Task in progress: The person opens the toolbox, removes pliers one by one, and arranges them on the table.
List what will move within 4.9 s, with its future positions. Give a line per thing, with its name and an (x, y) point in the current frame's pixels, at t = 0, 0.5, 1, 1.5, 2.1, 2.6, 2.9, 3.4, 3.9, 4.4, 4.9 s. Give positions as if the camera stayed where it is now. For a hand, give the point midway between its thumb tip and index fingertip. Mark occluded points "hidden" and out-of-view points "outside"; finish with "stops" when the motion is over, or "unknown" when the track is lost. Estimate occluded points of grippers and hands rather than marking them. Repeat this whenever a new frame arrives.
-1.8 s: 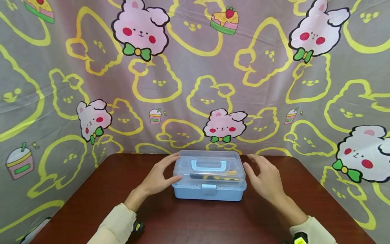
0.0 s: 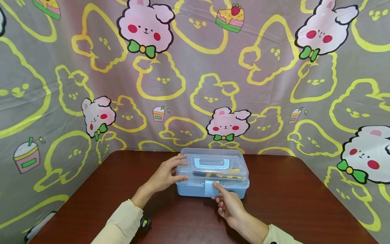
left hand: (189, 171) (189, 172) (189, 172) (184, 170) (181, 177) (184, 177) (184, 177) (180, 167) (177, 166) (177, 161) (175, 162)
right hand: (213, 189) (213, 191) (211, 195) (226, 192) (243, 181) (239, 181) (240, 181) (242, 172) (245, 168) (247, 158) (247, 156)

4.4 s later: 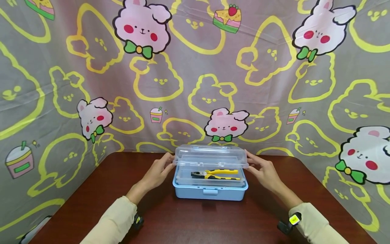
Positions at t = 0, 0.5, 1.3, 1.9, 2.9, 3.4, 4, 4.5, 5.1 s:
left hand: (175, 163) (173, 163) (175, 149) (177, 141) (178, 144) (181, 150) (180, 156) (177, 155) (174, 161)
right hand: (245, 159) (245, 158) (245, 149) (242, 143) (238, 143) (235, 151) (235, 157) (237, 156) (239, 142)

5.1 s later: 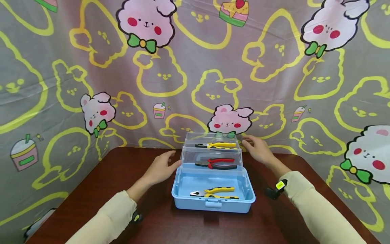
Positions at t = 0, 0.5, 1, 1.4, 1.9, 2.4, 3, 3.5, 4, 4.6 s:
yellow and black pliers: (216, 146) (216, 146) (215, 145) (217, 146) (218, 145) (226, 143) (244, 145) (259, 148) (272, 153) (281, 162)
left hand: (177, 157) (186, 180) stops
right hand: (242, 140) (233, 142) (221, 150) (221, 150) (222, 148) (231, 147) (249, 150) (265, 153) (277, 158) (286, 168)

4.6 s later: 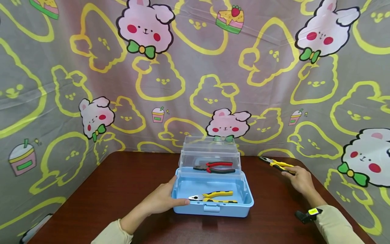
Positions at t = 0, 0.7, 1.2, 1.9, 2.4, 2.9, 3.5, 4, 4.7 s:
right hand: (284, 171) (286, 177) (284, 175) (276, 167) (270, 163) (263, 161) (252, 161) (234, 162) (220, 168)

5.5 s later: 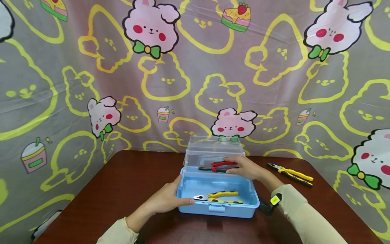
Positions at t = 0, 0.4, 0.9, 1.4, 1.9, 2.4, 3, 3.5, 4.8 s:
red and black pliers: (219, 167) (221, 166) (229, 162) (244, 160) (261, 162) (283, 171) (287, 180) stops
right hand: (224, 166) (226, 165) (235, 163) (251, 161) (269, 164) (289, 173) (294, 183) (291, 185) (264, 168)

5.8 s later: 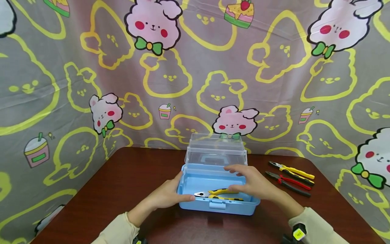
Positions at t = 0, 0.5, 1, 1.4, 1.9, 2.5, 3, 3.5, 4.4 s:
yellow and black pliers: (218, 195) (218, 195) (217, 194) (218, 194) (217, 191) (222, 183) (238, 179) (267, 179) (285, 187)
right hand: (225, 179) (217, 188) (217, 195) (217, 196) (218, 193) (225, 186) (241, 181) (269, 182) (288, 191)

